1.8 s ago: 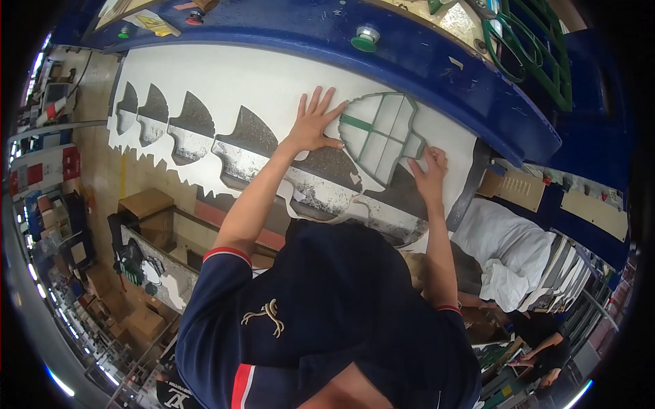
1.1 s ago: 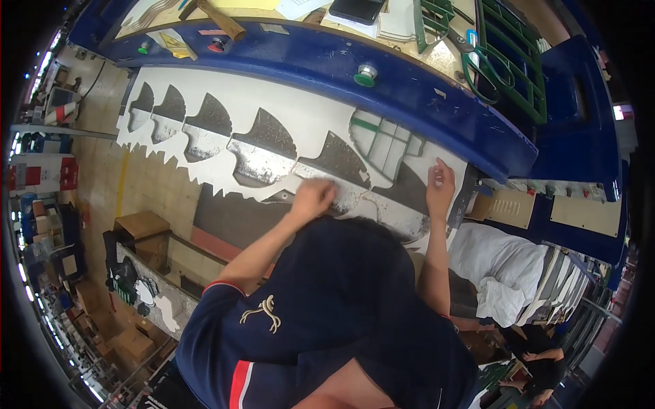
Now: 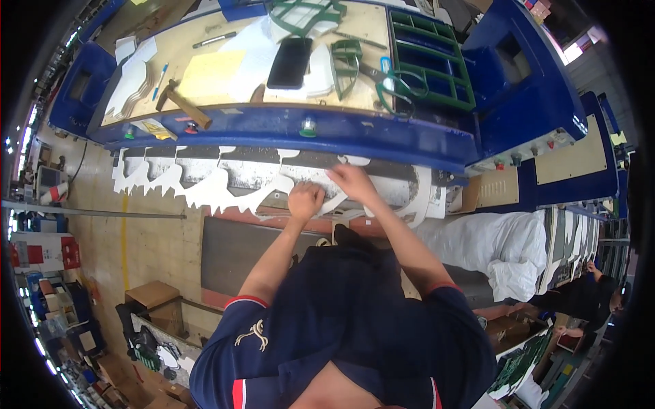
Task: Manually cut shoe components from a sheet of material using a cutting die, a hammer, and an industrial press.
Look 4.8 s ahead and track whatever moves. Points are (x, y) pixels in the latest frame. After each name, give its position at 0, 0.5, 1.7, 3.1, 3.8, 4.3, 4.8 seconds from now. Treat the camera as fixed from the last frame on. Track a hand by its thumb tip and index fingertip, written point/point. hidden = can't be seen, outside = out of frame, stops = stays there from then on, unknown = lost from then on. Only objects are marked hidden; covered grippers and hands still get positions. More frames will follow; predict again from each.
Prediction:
green shoe-shaped cutting die: (355, 149) (355, 149) (355, 149) (343, 141) (343, 142) (347, 136) (347, 135)
wooden-handled hammer: (183, 104) (183, 104) (200, 36) (411, 165) (425, 171) (392, 187) (397, 164)
left hand: (321, 189)/(317, 193) (322, 190)/(318, 193) (218, 47)/(211, 56) (334, 142)/(327, 145) (334, 145)/(327, 149) (336, 148)/(327, 148) (326, 157)/(329, 152)
right hand: (329, 172)/(335, 175) (361, 204)/(367, 195) (350, 94)/(351, 97) (400, 181)/(395, 195) (405, 192)/(400, 200) (392, 188)/(395, 200) (396, 167)/(400, 175)

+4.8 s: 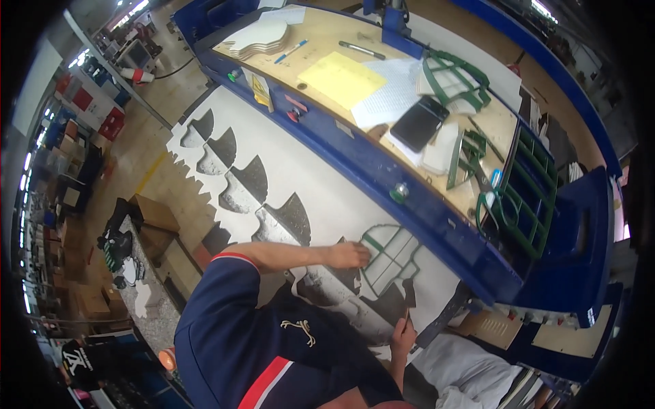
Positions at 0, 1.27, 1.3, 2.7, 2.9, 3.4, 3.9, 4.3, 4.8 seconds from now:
wooden-handled hammer: (407, 310) (382, 117) (382, 117) (382, 117) (382, 117) (382, 117) (372, 84) (390, 329) (336, 285)
left hand: (355, 266)/(361, 262) (323, 202)/(320, 201) (323, 201)/(320, 201) (325, 204)/(322, 204) (325, 203)/(322, 203) (325, 202)/(323, 202) (321, 198)/(319, 198) (370, 232)/(360, 230) (374, 227)/(363, 221)
right hand: (401, 318)/(399, 324) outside outside outside outside (359, 28)/(378, 32) (359, 94)/(370, 89) (386, 327)/(377, 328) (326, 299)/(328, 309)

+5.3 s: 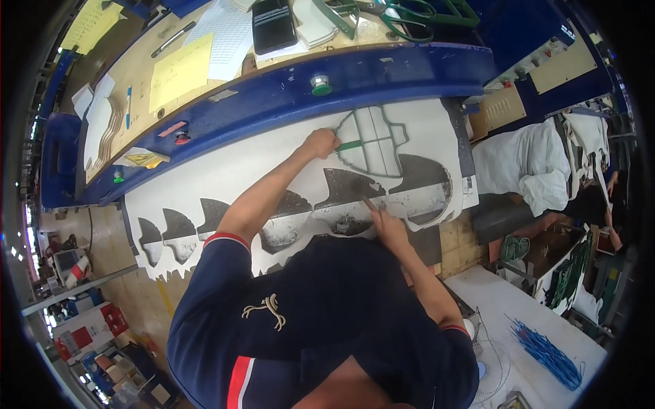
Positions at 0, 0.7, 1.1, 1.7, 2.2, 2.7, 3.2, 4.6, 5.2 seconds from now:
wooden-handled hammer: (369, 204) (357, 211) (374, 209) (403, 209) (376, 206) (394, 223) (483, 226) (493, 234) (390, 220)
left hand: (340, 140)/(327, 151) (337, 143)/(327, 153) (340, 142)/(326, 157) (344, 156)/(336, 163) (343, 155)/(333, 162) (344, 155)/(332, 159) (364, 163)/(358, 161) (368, 178)/(364, 167) (374, 172)/(360, 165)
right hand: (374, 218)/(379, 220) (370, 228)/(373, 229) (374, 219)/(380, 221) (393, 230)/(396, 222) (386, 234)/(393, 233) (390, 236)/(393, 236) (451, 233)/(442, 236) (446, 215)/(442, 215) (411, 229)/(422, 227)

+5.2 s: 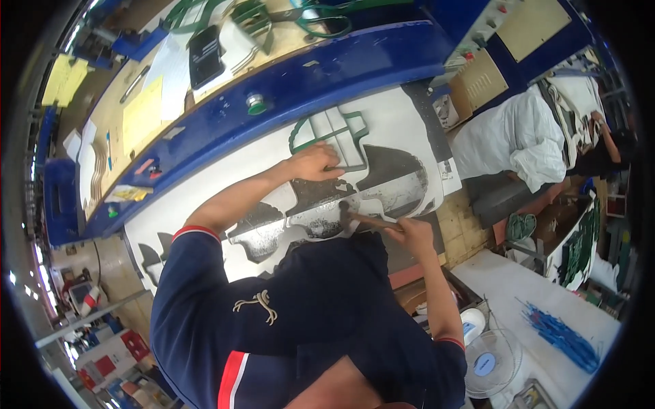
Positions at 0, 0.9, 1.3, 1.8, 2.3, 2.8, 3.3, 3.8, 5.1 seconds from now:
green shoe-shaped cutting die: (331, 138) (341, 141) (343, 139) (345, 139) (349, 140) (273, 163) (266, 168) (280, 168) (276, 170)
wooden-handled hammer: (369, 220) (357, 209) stops
white cut shoe piece: hidden (338, 151) (341, 157) (346, 161) (262, 192) (175, 248) (166, 255) stops
left hand: (340, 175)/(327, 170) (295, 167)/(282, 151) (304, 157)/(309, 149) (326, 159)/(323, 150) (250, 206)/(253, 202) (170, 262)/(168, 263) (241, 205)/(218, 181) unknown
right hand: (389, 227)/(401, 223) (321, 166)/(320, 137) (321, 162)/(320, 143) (321, 158)/(319, 144) (323, 157)/(323, 129) (243, 197)/(251, 170) (307, 160)/(298, 142) (311, 168)/(308, 147) (307, 169)/(307, 155)

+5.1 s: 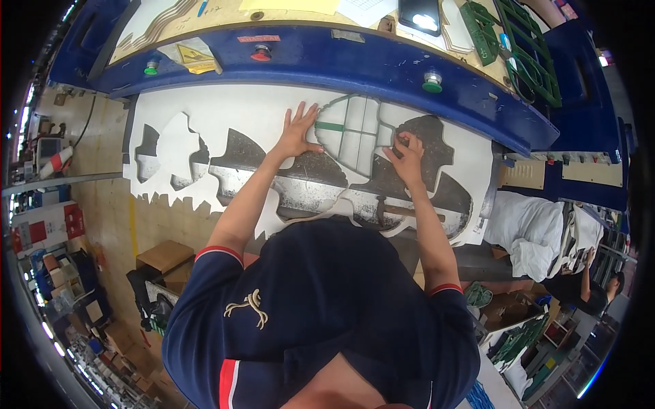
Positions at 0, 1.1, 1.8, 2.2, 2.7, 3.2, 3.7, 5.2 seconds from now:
right hand: (385, 151)/(392, 139) (386, 153)/(388, 148) (388, 153)/(390, 147) (388, 151)/(390, 146) (384, 151)/(387, 147) (384, 152)/(386, 147) (394, 154)/(397, 147) (366, 191)/(374, 172)

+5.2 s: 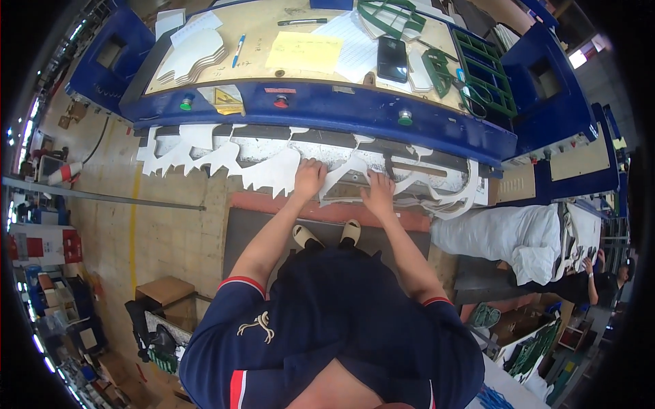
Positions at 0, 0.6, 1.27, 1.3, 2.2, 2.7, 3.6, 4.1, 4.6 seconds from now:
green shoe-shaped cutting die: hidden (362, 136) (351, 132) (351, 135) (350, 135) (352, 135) (349, 130) (352, 135) (357, 135)
wooden-handled hammer: (413, 164) (413, 164) (407, 172) (406, 175) (454, 181) (387, 191) stops
left hand: (325, 166)/(321, 168) (324, 172)/(321, 173) (332, 144)/(340, 136) (331, 144)/(340, 136) (337, 150)/(342, 151) (336, 151)/(341, 151) (316, 140)/(309, 118) (321, 142)/(313, 118) (314, 135)/(313, 126)
right hand: (363, 189)/(370, 171) (363, 195)/(370, 181) (401, 206)/(404, 196) (400, 205)/(404, 196) (419, 191)/(416, 191) (384, 210)/(384, 215) (359, 155)/(367, 144) (326, 142)/(343, 126) (334, 142)/(349, 129)

